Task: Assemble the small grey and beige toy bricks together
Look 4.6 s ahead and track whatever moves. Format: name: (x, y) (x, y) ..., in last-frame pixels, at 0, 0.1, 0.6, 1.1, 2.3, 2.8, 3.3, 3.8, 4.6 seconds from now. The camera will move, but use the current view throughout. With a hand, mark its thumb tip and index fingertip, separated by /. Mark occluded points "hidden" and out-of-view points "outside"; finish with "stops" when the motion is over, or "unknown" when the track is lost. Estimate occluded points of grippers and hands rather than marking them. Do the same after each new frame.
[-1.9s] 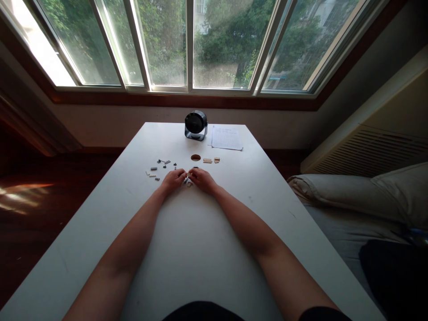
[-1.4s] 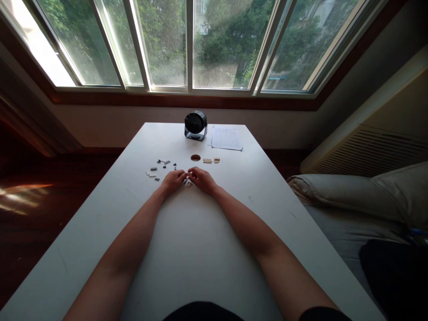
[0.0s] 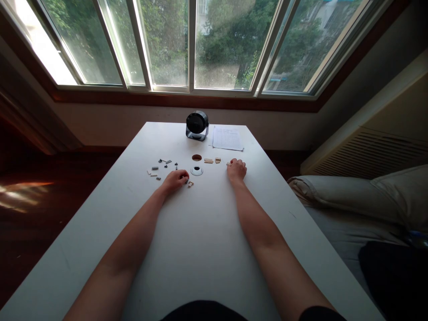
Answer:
small grey toy brick: hidden hidden (180, 183) (180, 184) (189, 180) (189, 179) (189, 180) (191, 178) (189, 175)
left hand: (187, 179)/(189, 180) (185, 181)/(189, 181) (177, 174)/(184, 172) (178, 173)/(183, 173) (181, 174)/(185, 175) (181, 174)/(185, 175) (182, 174)/(185, 175) (182, 174)/(186, 175) (186, 176)/(189, 176)
right hand: (232, 165)/(231, 164) (233, 165)/(231, 163) (202, 171)/(198, 172) (184, 187)/(179, 183) (190, 180)/(190, 179) (190, 180)/(189, 179) (189, 181)/(189, 179) (190, 178)/(190, 177) (190, 176)/(191, 176)

